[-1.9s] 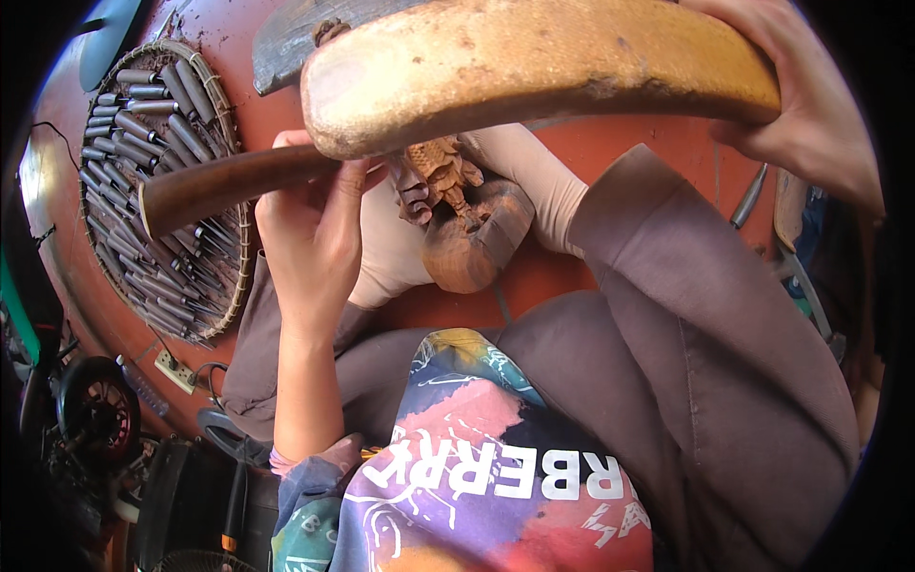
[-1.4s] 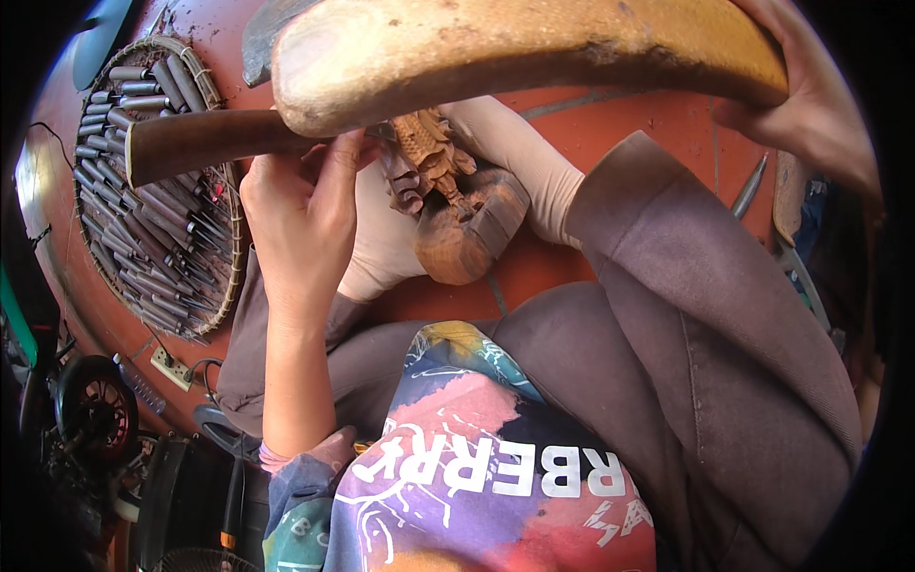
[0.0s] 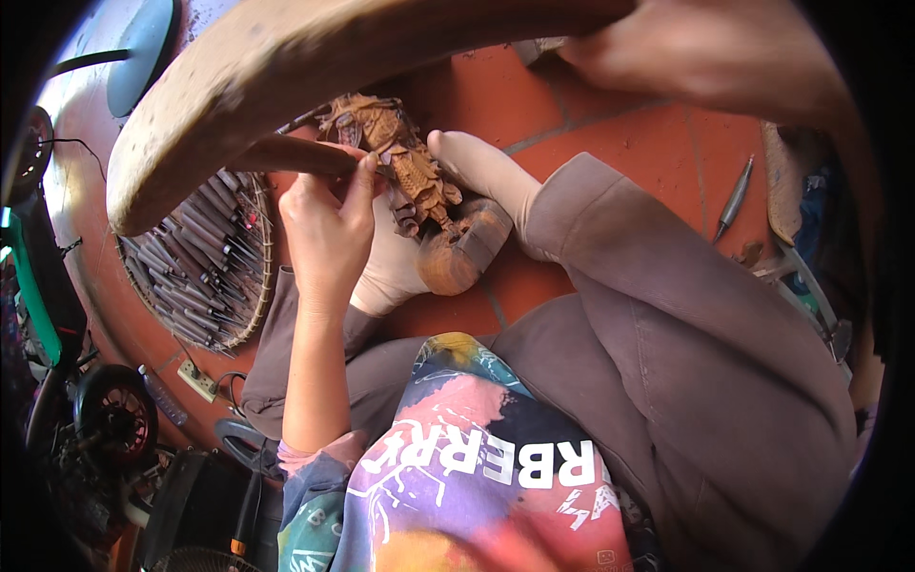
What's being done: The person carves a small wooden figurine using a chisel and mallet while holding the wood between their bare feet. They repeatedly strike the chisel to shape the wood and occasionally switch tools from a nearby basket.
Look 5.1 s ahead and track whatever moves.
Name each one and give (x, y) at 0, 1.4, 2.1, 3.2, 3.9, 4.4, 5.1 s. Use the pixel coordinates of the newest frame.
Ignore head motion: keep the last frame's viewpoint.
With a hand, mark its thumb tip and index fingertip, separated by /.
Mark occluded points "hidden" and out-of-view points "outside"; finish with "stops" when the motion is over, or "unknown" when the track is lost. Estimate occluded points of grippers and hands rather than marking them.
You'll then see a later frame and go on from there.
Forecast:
curved wooden mallet: (379, 43) (485, 132) (446, 126) (524, 122) (518, 152) (430, 136) (422, 159)
flat chisel with dark wooden handle: (307, 154) (409, 321) (274, 221) hidden hidden (330, 250) (333, 243)
left hand: (366, 161)/(360, 159) (425, 220)/(418, 221) (372, 180)/(367, 170) (384, 172)/(373, 172) (404, 192)/(392, 197) (383, 203)/(370, 193) (391, 196)/(379, 181)
right hand: (641, 92)/(600, 12) (654, 135)/(610, 42) (673, 143)/(651, 52) (624, 139)/(594, 19) (632, 142)/(562, 45) (660, 159)/(621, 46) (643, 171)/(632, 67)

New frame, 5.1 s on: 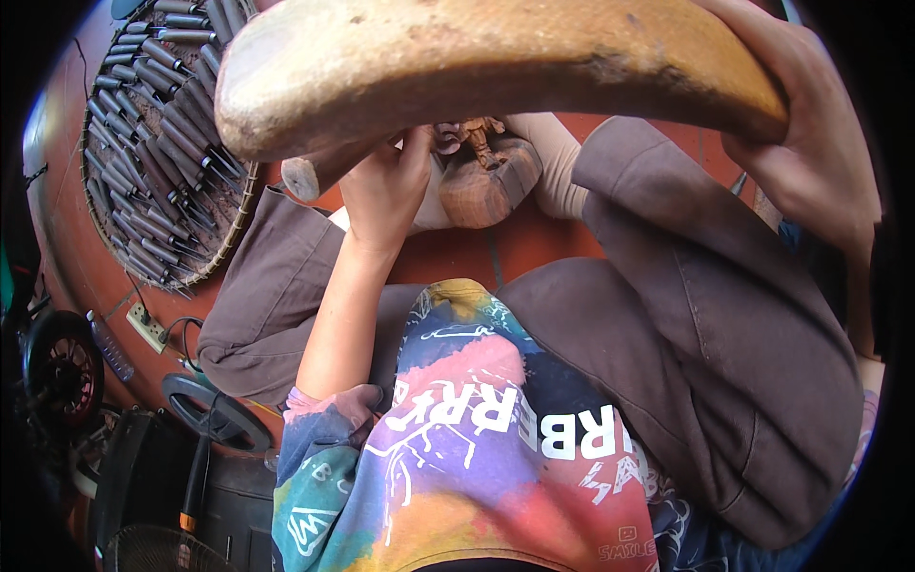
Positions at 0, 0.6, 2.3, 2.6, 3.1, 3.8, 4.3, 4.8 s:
curved wooden mallet: (515, 60) (535, 74) (565, 21) (599, 11) (632, 180) (752, 88) (759, 94) (715, 78)
flat chisel with dark wooden handle: (343, 157) hidden (338, 175) (309, 156) (163, 175) (437, 103) (601, 89) (576, 63)
left hand: (421, 116)/(412, 98) (420, 115)/(406, 103) (394, 119)/(377, 115) (380, 115)/(359, 110) (194, 169)/(190, 161) (440, 126)/(442, 115) (677, 92)/(657, 71) (658, 50)/(632, 38)
right hand: (723, 124)/(732, 47) (715, 126)/(735, 60) (765, 93)/(739, 15) (780, 95)/(744, 2) (716, 178)/(698, 136) (696, 168)/(691, 124) (696, 164)/(708, 140) (690, 165)/(692, 137)

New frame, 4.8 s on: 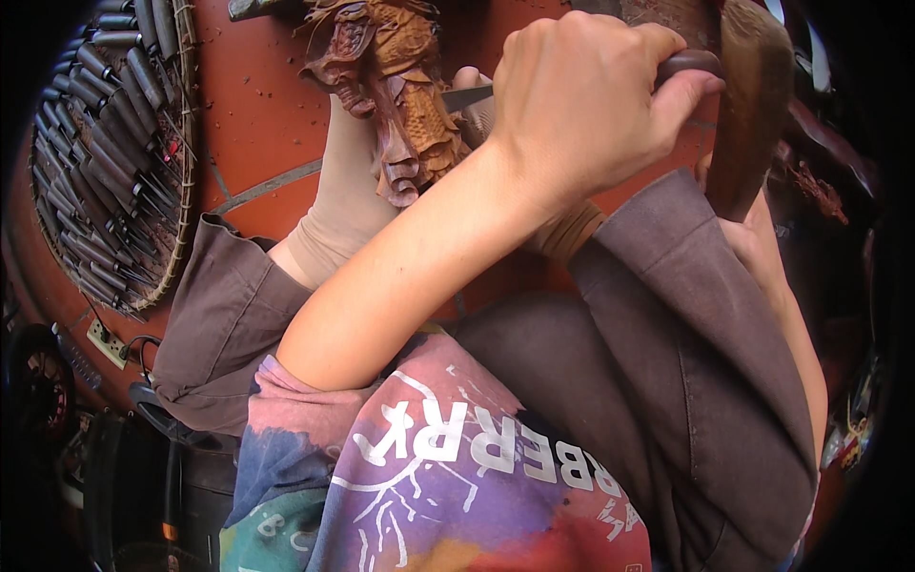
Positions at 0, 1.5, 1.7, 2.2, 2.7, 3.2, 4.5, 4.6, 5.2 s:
curved wooden mallet: (746, 122) (640, 301) (644, 308) (664, 303) (680, 345) (673, 317) (698, 305) (698, 305) (690, 296)
flat chisel with dark wooden handle: (586, 83) (381, 280) (377, 274) (385, 266) (389, 258) (82, 296) (91, 307) stops
carved wooden figurine: (405, 100) (416, 110) (414, 118) (419, 110) (425, 105) (408, 112) stops
left hand: (704, 92)/(668, 63) (407, 297)/(398, 207) (398, 293)/(396, 204) (399, 285)/(396, 200) (413, 273)/(402, 195) (78, 284)/(89, 286) (139, 201)/(143, 199) (160, 182)/(162, 186) (159, 190)/(159, 191)
right hand: (696, 214)/(704, 182) (693, 264)/(679, 242) (699, 271)/(687, 247) (702, 269)/(701, 253) (707, 318)/(716, 311) (556, 237)/(545, 179) (490, 74)/(410, 126) (491, 72)/(408, 123) (509, 66)/(417, 99)

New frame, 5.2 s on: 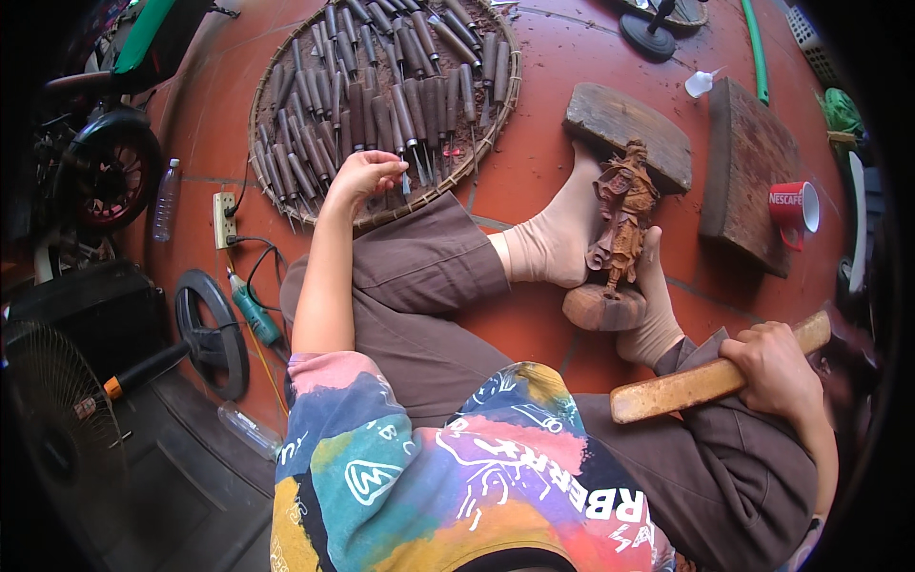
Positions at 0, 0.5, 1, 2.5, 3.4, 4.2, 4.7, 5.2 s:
curved wooden mallet: (719, 378) (719, 377) (714, 378) (732, 400) (731, 396) (730, 396) (741, 384) (751, 363)
narrow chisel with brown wooden handle: hidden hidden hidden (632, 323) (634, 329) (634, 330) (645, 328) (656, 327)
left hand: (404, 162)/(398, 163) (279, 159)/(280, 163) (259, 181)/(257, 181) (655, 362)/(633, 339) (664, 355)/(634, 334) (664, 355)/(635, 335) (672, 346)/(646, 331) (682, 340)/(659, 330)
right hand: (666, 227)/(611, 227) (660, 229)/(607, 234) (648, 333)/(639, 306) (742, 381)/(742, 361) (737, 379)/(737, 362) (737, 377)/(737, 360) (752, 338)/(753, 333) (771, 309)/(772, 319)

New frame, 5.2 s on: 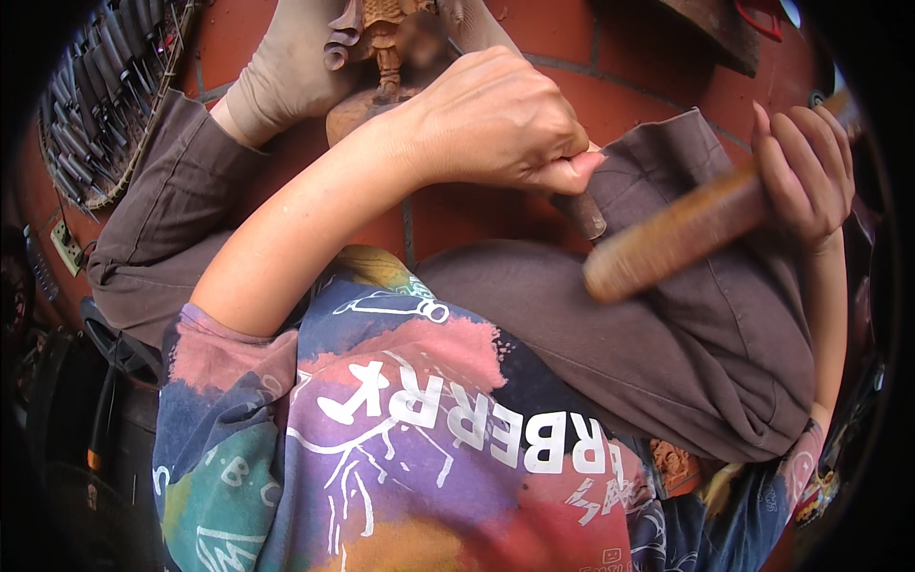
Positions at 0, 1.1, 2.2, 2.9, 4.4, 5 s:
curved wooden mallet: (729, 207) (747, 219) (775, 255) (816, 332) (755, 360) (787, 384)
narrow chisel with brown wooden handle: (529, 143) (532, 145) (547, 144) (586, 176) (501, 188) (514, 176)
left hand: (586, 161)/(539, 148) (574, 143)/(548, 143) (603, 102)/(542, 124) (639, 167)/(609, 166) (550, 230)/(529, 190) (578, 156)/(512, 163)
right hand: (756, 118)/(766, 138) (778, 115)/(790, 138) (789, 144)/(809, 165) (852, 218)/(858, 251) (766, 263)/(790, 274) (797, 242)/(826, 276)

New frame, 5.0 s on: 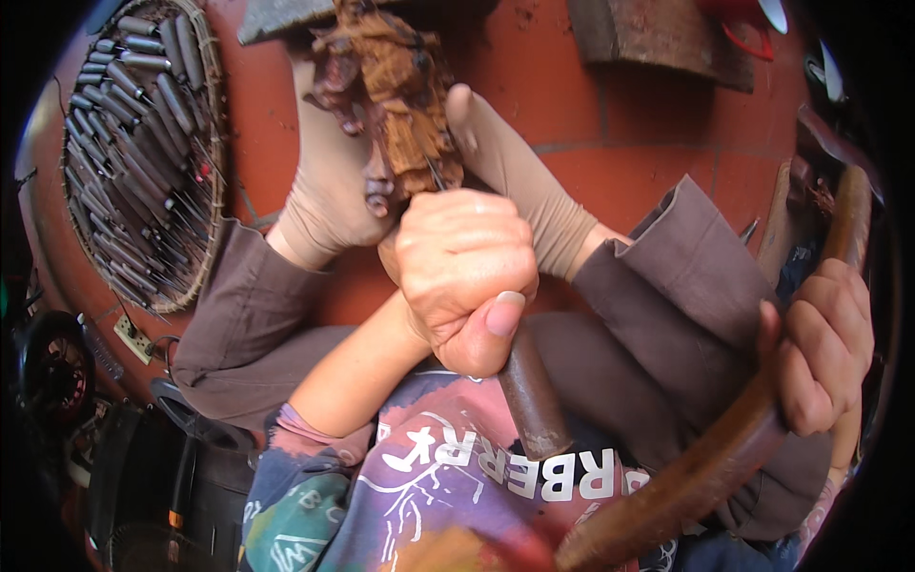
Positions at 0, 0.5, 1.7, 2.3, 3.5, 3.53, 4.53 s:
curved wooden mallet: (751, 422) (729, 356) (694, 354) (692, 351) (671, 327) (672, 323) (686, 395)
narrow chisel with brown wooden handle: (496, 315) (471, 293) (477, 284) (493, 284) (481, 263) (482, 262) (466, 276)
left hand: (531, 302)/(500, 294) (480, 280)/(478, 275) (517, 310)/(495, 305) (542, 325)/(509, 305) (526, 287)/(496, 282) (525, 287)/(496, 281) (497, 292)/(466, 284)
right hand: (769, 286)/(789, 324) (767, 331)/(794, 291) (724, 324)/(718, 296) (729, 325)/(723, 294) (705, 316)/(692, 292) (705, 312)/(691, 291) (681, 360)/(664, 367)

